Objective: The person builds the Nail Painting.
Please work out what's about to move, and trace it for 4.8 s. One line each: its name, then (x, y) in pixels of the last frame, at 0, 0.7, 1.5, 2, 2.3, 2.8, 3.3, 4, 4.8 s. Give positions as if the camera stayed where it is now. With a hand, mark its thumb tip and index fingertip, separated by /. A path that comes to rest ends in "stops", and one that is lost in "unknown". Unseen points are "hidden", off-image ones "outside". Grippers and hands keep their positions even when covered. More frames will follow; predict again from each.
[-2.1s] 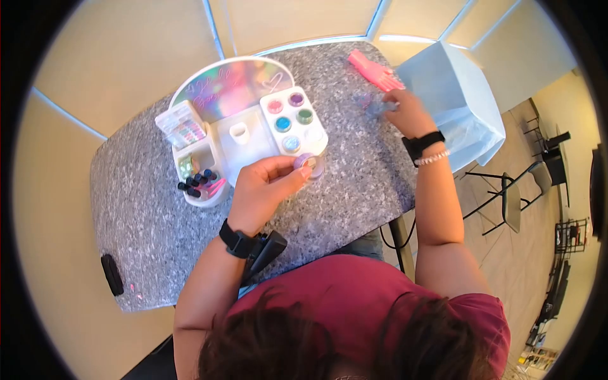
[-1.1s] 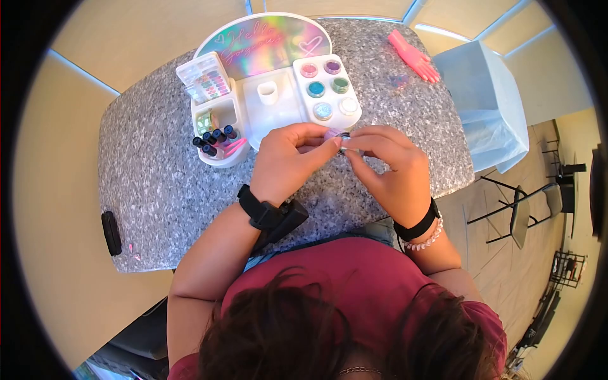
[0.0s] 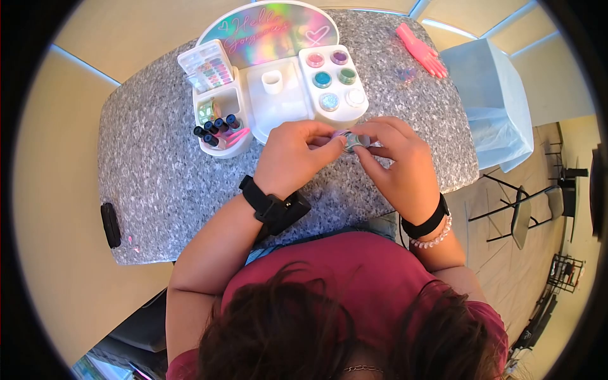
purple nail sticker roll: (340, 138) (341, 146) (343, 155) (343, 157) (343, 157) (343, 157) hidden hidden hidden
silver-blue nail sticker roll: (355, 142) (342, 155) (343, 155) (343, 157) (343, 157) (343, 157) hidden hidden hidden
lilac patterned nail sticker roll: (406, 75) (406, 75) (406, 75) (414, 66) (351, 103) (332, 126) (342, 133) (329, 111) (342, 132)
left hand: (341, 138)/(337, 134) (336, 150)/(324, 142) (339, 160)/(339, 146) (336, 138)/(337, 127) (338, 132)/(333, 94) (337, 137)/(344, 105) (337, 134)/(343, 120) (315, 110)/(358, 101) (332, 123)/(357, 125)
right hand: (360, 148)/(357, 130) (351, 162)/(354, 155) (365, 139)/(372, 130) (406, 73)/(412, 61) (359, 113)/(370, 97) (348, 137)/(352, 109) (343, 152)/(337, 112) (343, 128)/(350, 118) (353, 140)/(360, 126)

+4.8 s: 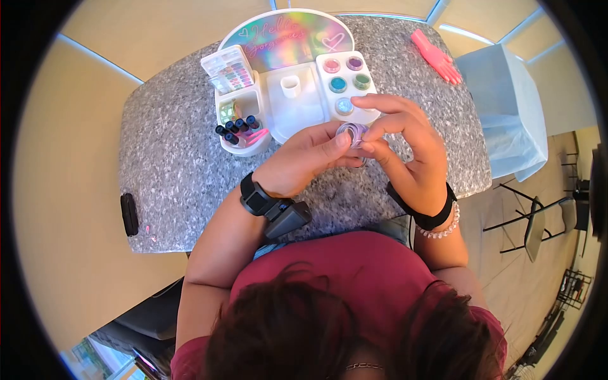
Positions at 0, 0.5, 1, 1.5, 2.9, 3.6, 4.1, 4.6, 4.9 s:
purple nail sticker roll: hidden hidden hidden hidden (358, 157) (352, 154) (242, 88) (236, 90) (232, 90)
lilac patterned nail sticker roll: (352, 135) (351, 143) (367, 173) (364, 182) (361, 156) (351, 154) (241, 88) (236, 90) (232, 90)
left hand: (342, 126)/(369, 128) (334, 132)/(363, 131) (354, 184)/(362, 167) (356, 186)/(357, 175) (352, 168)/(343, 139) (350, 156)/(332, 133) (203, 102)/(201, 93) (214, 111)/(214, 103) (207, 109)/(207, 99)
right hand: (363, 143)/(369, 129) (362, 157)/(374, 151) (379, 149)/(393, 146) (365, 185)/(359, 162) (364, 159)/(361, 147) (366, 162)/(359, 144) (266, 94)/(266, 76) (253, 111)/(248, 100) (337, 41)/(336, 33)

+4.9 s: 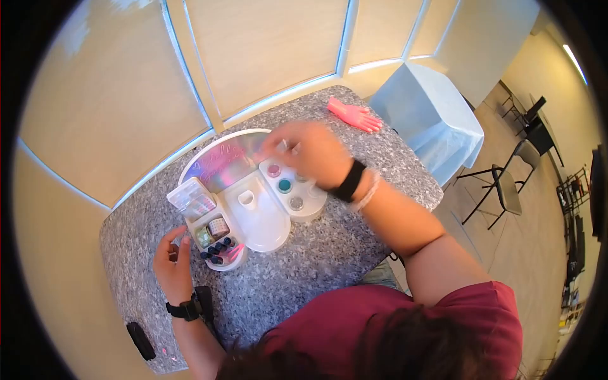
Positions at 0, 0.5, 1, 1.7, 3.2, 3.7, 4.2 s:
pink practice hand: (354, 115) (349, 112) (311, 151) (265, 180) (260, 187) stops
white nail salon station: (248, 200) (248, 200) (253, 196) (256, 196) (253, 180) stops
left hand: (185, 237)/(181, 228) (196, 238)/(178, 214) (212, 245)/(186, 215) (224, 253)/(192, 219) (201, 226)/(187, 208) (158, 235)/(169, 236) (144, 239)/(158, 259)
right hand: (271, 152)/(269, 144) (357, 126)/(352, 101) (327, 149)/(315, 133) (291, 198)/(281, 190) (322, 131)/(310, 132) (348, 124)/(341, 133) (351, 120)/(357, 145)

